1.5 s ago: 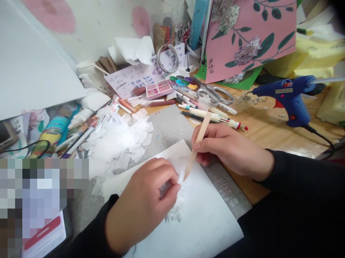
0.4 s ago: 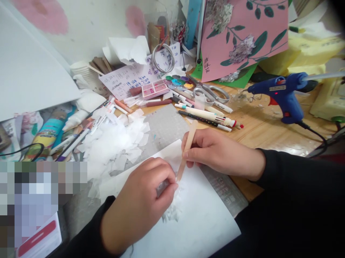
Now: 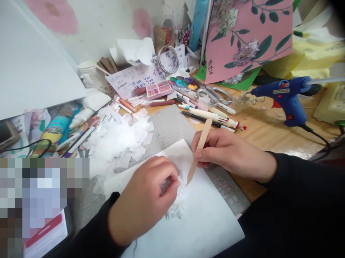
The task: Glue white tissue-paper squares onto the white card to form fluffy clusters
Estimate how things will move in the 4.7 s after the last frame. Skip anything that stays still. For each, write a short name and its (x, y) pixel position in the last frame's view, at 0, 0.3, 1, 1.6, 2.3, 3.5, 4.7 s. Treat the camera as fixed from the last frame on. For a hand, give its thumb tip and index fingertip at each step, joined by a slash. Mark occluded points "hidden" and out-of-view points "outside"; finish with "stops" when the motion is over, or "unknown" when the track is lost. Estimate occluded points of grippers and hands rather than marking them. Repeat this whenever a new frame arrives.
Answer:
wooden craft stick: (199, 151) (197, 147) (194, 150) (202, 144) (198, 147) (249, 177) (211, 158)
white tissue-paper square: hidden hidden hidden hidden hidden (186, 192) (176, 192)
left hand: (173, 179)/(177, 188) (174, 182)/(178, 182) (171, 180)/(176, 186) (170, 175)/(175, 178) (119, 147)/(123, 149) (175, 190)/(176, 201) (182, 195)/(178, 186)
right hand: (196, 157)/(201, 160) (193, 153)/(198, 157) (190, 155)/(194, 160) (198, 147)/(201, 149) (192, 147)/(199, 151) (232, 186)/(225, 193) (199, 158)/(208, 175)

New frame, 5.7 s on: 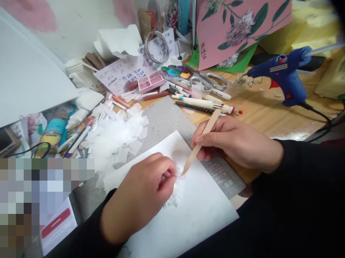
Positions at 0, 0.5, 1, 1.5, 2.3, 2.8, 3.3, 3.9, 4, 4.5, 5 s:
wooden craft stick: (201, 142) (200, 142) (197, 139) (199, 141) (196, 140) (190, 144) (186, 145) (195, 147) (194, 147) (195, 142) (196, 143)
white tissue-paper square: hidden hidden hidden (126, 148) (160, 171) (173, 174) (172, 176) (174, 178) (176, 178) stops
left hand: (168, 177)/(171, 181) (160, 160)/(163, 163) (114, 140)/(115, 143) (130, 152)/(131, 149) (163, 173)/(164, 175) (168, 170)/(169, 177) (168, 172)/(170, 176) (171, 182)/(171, 179) (170, 180)/(172, 179) (174, 176)/(173, 179) (174, 176)/(172, 176)
right hand: (192, 142)/(197, 151) (189, 146)/(198, 161) (191, 137)/(195, 143) (192, 137)/(194, 145) (189, 136)/(193, 145) (182, 143)/(187, 154) (177, 146)/(185, 151) (184, 147)/(192, 156) (183, 150)/(191, 158) (185, 142)/(191, 150) (187, 145)/(192, 151)

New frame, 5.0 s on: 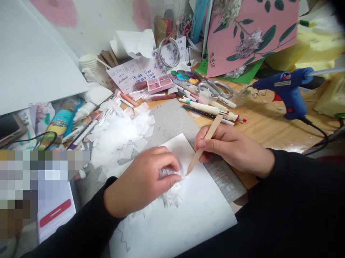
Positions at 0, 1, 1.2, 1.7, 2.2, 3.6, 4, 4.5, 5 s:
wooden craft stick: (204, 145) (205, 148) (202, 150) (207, 142) (199, 150) (204, 141) (211, 139) (209, 140) (226, 160)
white tissue-paper square: hidden hidden hidden hidden hidden (166, 159) (184, 178) (170, 171) hidden
left hand: (178, 176)/(177, 176) (179, 174)/(178, 178) (179, 174)/(178, 178) (173, 161)/(174, 163) (128, 136)/(129, 134) (153, 155)/(150, 159) (179, 180)/(184, 172) (168, 167)/(168, 172) (180, 182)/(185, 192)
right hand: (195, 146)/(199, 152) (195, 150)/(201, 158) (191, 152)/(198, 160) (201, 137)/(205, 142) (194, 145)/(196, 152) (198, 136)/(198, 143) (207, 139)/(203, 145) (205, 135)/(204, 141) (216, 163)/(219, 164)

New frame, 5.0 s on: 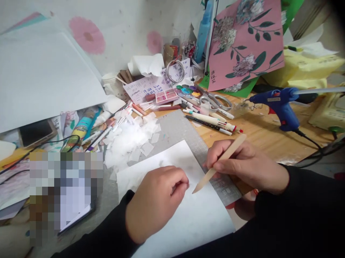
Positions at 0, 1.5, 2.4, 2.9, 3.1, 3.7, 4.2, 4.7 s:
wooden craft stick: (219, 163) (212, 170) (210, 164) (208, 165) (208, 165) (208, 163) (206, 162) (208, 167)
left hand: (181, 183)/(185, 193) (176, 174)/(177, 180) (176, 184)/(178, 182) (176, 183)/(178, 182) (167, 167)/(171, 168) (171, 189)/(177, 186) (171, 194)/(170, 194) (177, 191)/(174, 193)
right hand: (211, 165)/(213, 167) (198, 176)/(197, 180) (201, 167)/(201, 171) unknown

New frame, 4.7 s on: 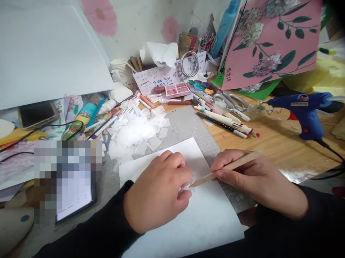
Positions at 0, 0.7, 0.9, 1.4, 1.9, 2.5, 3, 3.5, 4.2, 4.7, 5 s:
wooden craft stick: (225, 169) (231, 164) (227, 170) (222, 176) (224, 173) (223, 165) (222, 163) (216, 165) (215, 159) stops
blue hot glue gun: (302, 109) (302, 109) (302, 109) (302, 109) (302, 109) (302, 109) (302, 109) (302, 109) (302, 109) (299, 106) outside
left hand: (185, 190)/(182, 193) (176, 182)/(178, 188) (175, 182)/(178, 188) (179, 189)/(188, 189) (186, 189)/(184, 193) (180, 184)/(184, 189) (181, 185)/(184, 186) (180, 186)/(181, 190) (175, 183)/(178, 188) stops
right hand: (214, 170)/(215, 174) (219, 166)/(220, 169) (216, 172)/(217, 177) (210, 182)/(207, 183) (212, 175)/(211, 179) (212, 166)/(212, 172) (212, 165)/(213, 168) (208, 166)/(209, 170) (265, 146)/(242, 143) (292, 119)/(302, 123) (340, 117)/(336, 118)

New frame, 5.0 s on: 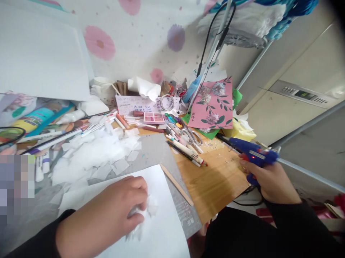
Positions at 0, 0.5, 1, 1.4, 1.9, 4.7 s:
blue hot glue gun: (254, 153) (192, 244) (190, 247) (188, 246) (186, 249) (212, 159)
left hand: (137, 212)/(140, 216) (139, 217)/(142, 217) (140, 218)/(142, 217) (140, 218)/(142, 217) (139, 218)/(142, 217) (129, 221)/(138, 215)
right hand: (242, 159)/(241, 159) (191, 248)/(192, 255) (189, 241)/(197, 253) (186, 244)/(194, 254) (185, 241)/(196, 255) unknown

